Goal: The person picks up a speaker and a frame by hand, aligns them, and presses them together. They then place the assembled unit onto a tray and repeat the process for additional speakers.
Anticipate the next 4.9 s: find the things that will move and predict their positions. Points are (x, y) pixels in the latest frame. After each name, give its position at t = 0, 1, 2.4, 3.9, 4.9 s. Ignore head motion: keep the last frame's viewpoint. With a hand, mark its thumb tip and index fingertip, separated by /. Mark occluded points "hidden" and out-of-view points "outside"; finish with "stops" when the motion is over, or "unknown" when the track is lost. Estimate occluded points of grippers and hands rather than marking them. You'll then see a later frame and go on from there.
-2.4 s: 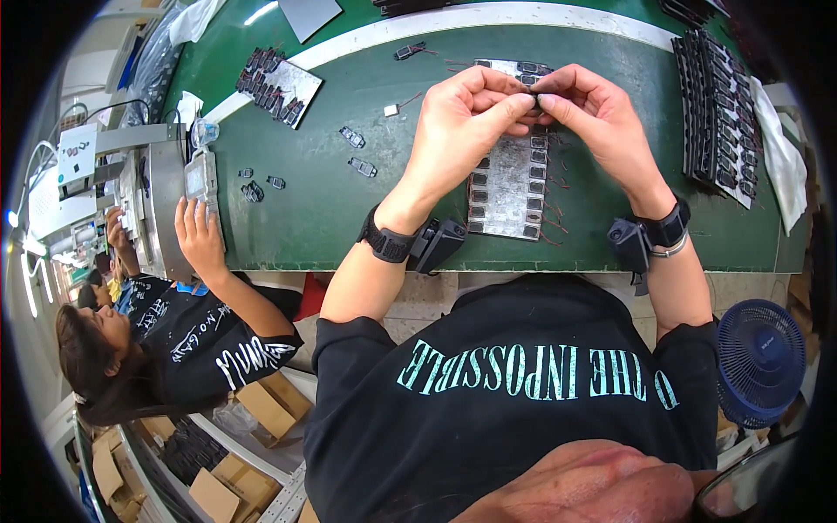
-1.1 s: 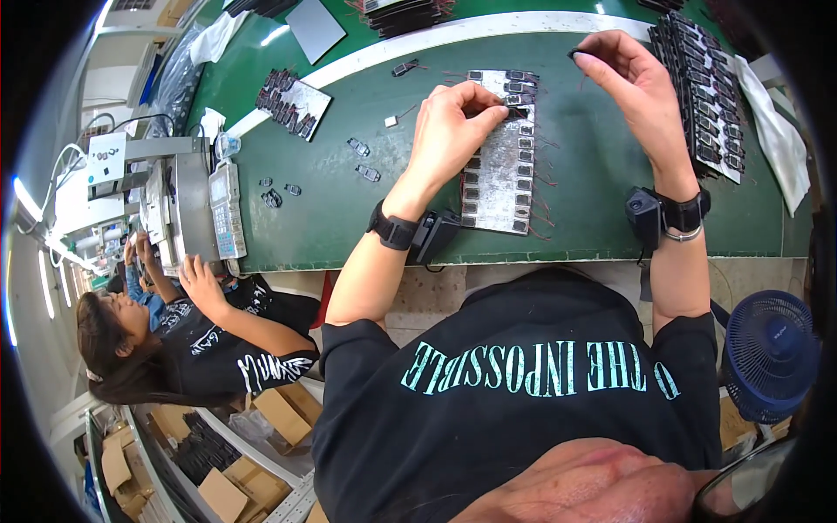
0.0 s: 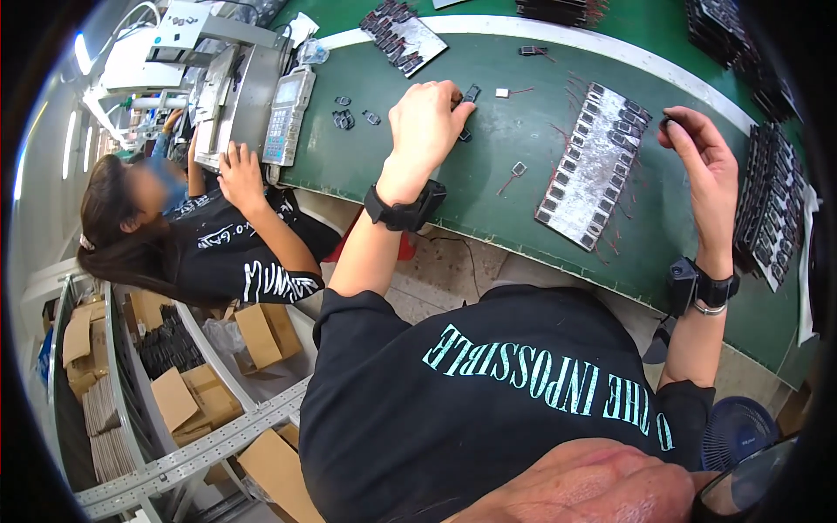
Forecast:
black plastic speaker frame: (469, 95) (626, 121) (600, 89) (622, 158) (622, 167)
black plastic speaker frame: (463, 135) (463, 135) (463, 135) (463, 135) (483, 116)
small wired speaker: (664, 124) (630, 124) (603, 89) (624, 159) (623, 167)
small wired speaker: (625, 160) (625, 160) (625, 160) (698, 132) (688, 128)
left hand: (469, 103)/(453, 99) (617, 132)/(621, 110) (591, 91)/(592, 83) (610, 150)/(609, 143) (475, 131)/(458, 132)
right hand: (673, 129)/(665, 113) (638, 135)/(637, 122) (641, 143)/(641, 137) (698, 145)/(701, 135) (695, 138)/(690, 118)

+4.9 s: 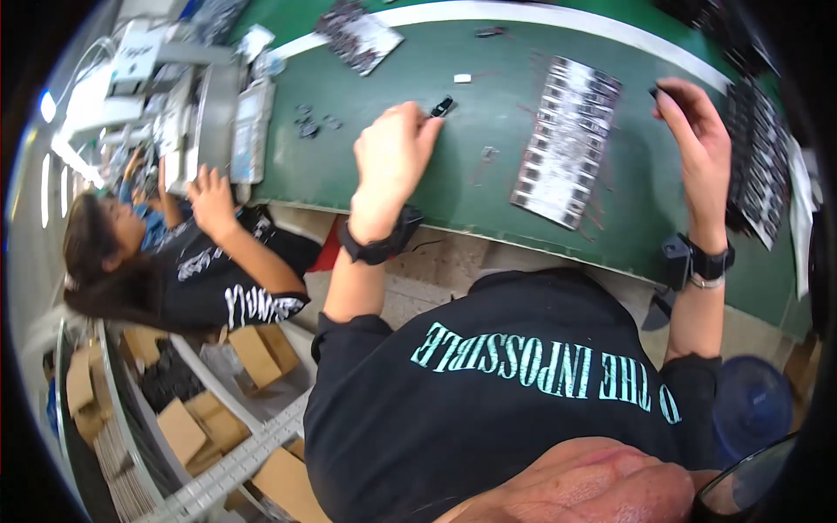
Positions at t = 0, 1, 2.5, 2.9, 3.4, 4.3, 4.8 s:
black plastic speaker frame: (442, 107) (581, 100) (589, 107) stops
small wired speaker: (655, 92) (585, 102) (591, 109) (585, 98) stops
left hand: (436, 124)/(419, 128) (566, 104)/(576, 86) (580, 100)/(585, 100) (573, 92)/(578, 91) (578, 94)/(582, 92) (578, 97)/(580, 90) (578, 103)/(578, 94)
right hand: (664, 101)/(656, 81) (602, 111)/(597, 95) (600, 111)/(593, 99) (598, 108)/(592, 94) (602, 104)/(595, 96) stops

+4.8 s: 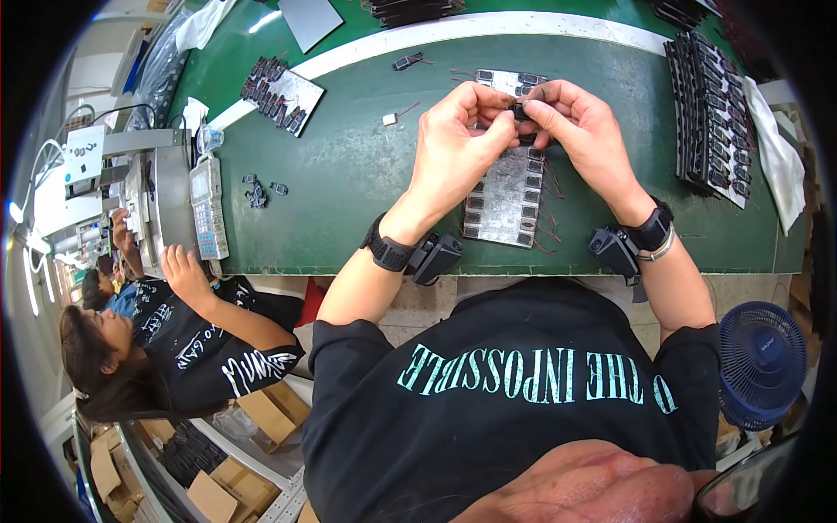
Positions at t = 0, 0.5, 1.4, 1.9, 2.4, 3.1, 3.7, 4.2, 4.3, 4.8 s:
black plastic speaker frame: (518, 110) (520, 112) (531, 106) (465, 91) (485, 114) (532, 148) stops
black plastic speaker frame: (279, 188) (279, 188) (279, 188) (279, 188) (279, 188) (279, 188) (279, 188) (298, 183) (320, 172) (413, 139)
small wired speaker: (519, 110) (522, 112) (533, 106) (466, 91) (487, 114) (535, 148) stops
small wired speaker: (535, 153) (535, 153) (535, 153) (535, 153) (544, 153) (598, 117) (585, 97) (587, 110) (586, 106) (542, 111)
left hand: (508, 114)/(507, 104) (511, 117)/(510, 106) (524, 116)/(526, 109) (457, 91)/(457, 85) (471, 117)/(470, 103) (513, 145)/(509, 133) (483, 134)/(479, 125) (299, 186)/(298, 190) (322, 181)/(318, 180) (410, 147)/(404, 113)
right hand: (531, 105)/(522, 103) (531, 105)/(524, 104) (541, 108)/(531, 87) (550, 139)/(550, 129) (553, 157)/(555, 145) (604, 132)/(606, 121) (598, 104)/(588, 91) (597, 108)/(585, 95) (595, 104)/(584, 92) (558, 118)/(541, 107)

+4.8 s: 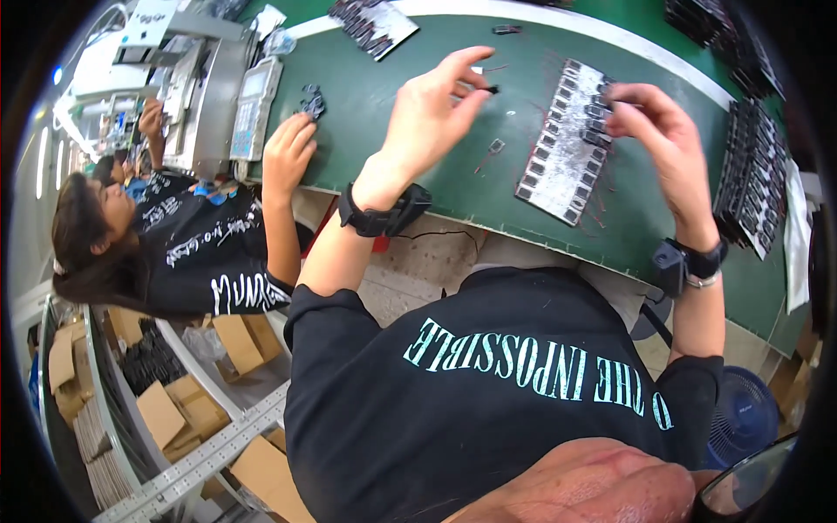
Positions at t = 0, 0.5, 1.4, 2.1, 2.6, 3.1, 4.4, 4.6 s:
black plastic speaker frame: (489, 89) (583, 70) (588, 84) (589, 88) (559, 75) (561, 93) (590, 153) (588, 147)
small wired speaker: (608, 102) (599, 80) (591, 86) (591, 89) (561, 76) (563, 94) (592, 154) (590, 147)
small wired speaker: (591, 152) (591, 152) (591, 152) (591, 152) (591, 152) (591, 153) (654, 127) (649, 124)
left hand: (484, 96)/(489, 65) (576, 82)/(581, 59) (578, 96)/(583, 76) (580, 101)/(578, 84) (546, 76)/(545, 69) (546, 95)/(543, 83) (572, 152)/(572, 142) (573, 148)/(573, 141)
right hand: (621, 109)/(608, 98) (607, 86)/(599, 80) (602, 92)/(600, 84) (598, 93)/(595, 84) (613, 134)/(613, 126) (599, 162)/(603, 156) (658, 139)/(661, 128) (655, 136)/(654, 124)

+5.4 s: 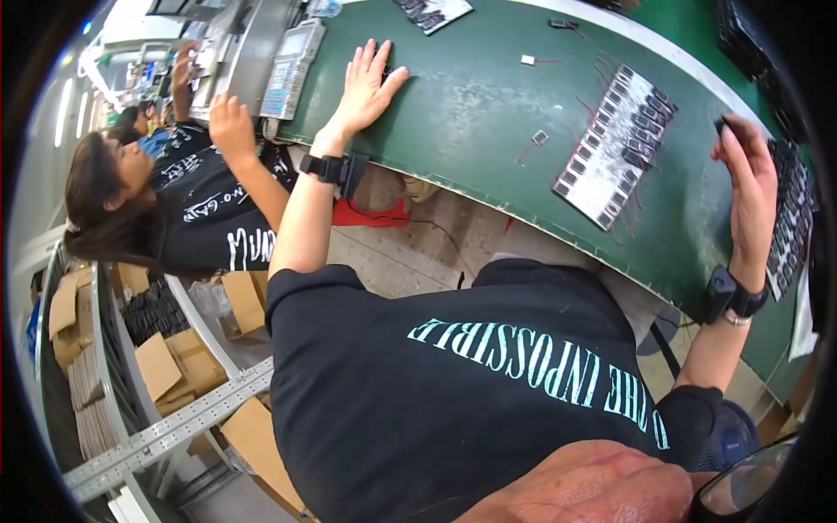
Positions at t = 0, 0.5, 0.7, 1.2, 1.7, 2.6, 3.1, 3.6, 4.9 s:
black plastic speaker frame: hidden hidden hidden hidden (503, 108) (647, 113) (646, 120) (651, 129) (621, 180)
small wired speaker: (721, 126) (695, 114) (695, 119) (695, 123) (679, 124) (649, 116) (647, 122) (650, 130) (620, 180)
small wired speaker: (626, 191) (626, 191) (626, 191) (626, 191) (626, 191) (626, 191) (626, 191) (626, 191) (674, 215)
left hand: (399, 78)/(378, 48) (483, 82)/(469, 54) (489, 78)/(491, 68) (484, 111)/(491, 103) (496, 113)/(508, 99) (638, 106)/(644, 106) (639, 115)/(644, 112) (643, 128)/(645, 126) (605, 174)/(608, 165)
right hand: (715, 128)/(707, 111) (701, 124)/(693, 104) (702, 128)/(693, 108) (702, 134)/(693, 111) (686, 133)/(678, 116) (662, 129)/(659, 121) (657, 134)/(656, 121) (659, 143)/(657, 121) (676, 226)/(680, 217)

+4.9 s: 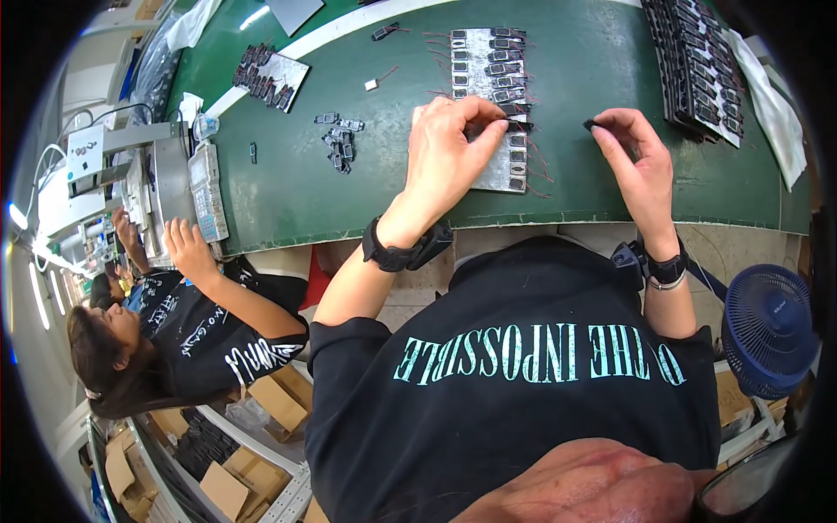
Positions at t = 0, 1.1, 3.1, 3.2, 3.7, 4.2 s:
black plastic speaker frame: (518, 126) (526, 104) (526, 119) stops
small wired speaker: (521, 126) (529, 104) (528, 119) stops
left hand: (500, 130)/(498, 119) (499, 122)/(515, 101) (498, 141)/(509, 126) (500, 143)/(512, 127) (516, 138)/(516, 120) (518, 137)/(517, 117)
right hand: (598, 134)/(598, 122) (605, 144)/(604, 134) (554, 115)/(536, 98) (552, 117)/(532, 101) (542, 132)/(527, 110) (546, 135)/(539, 118)

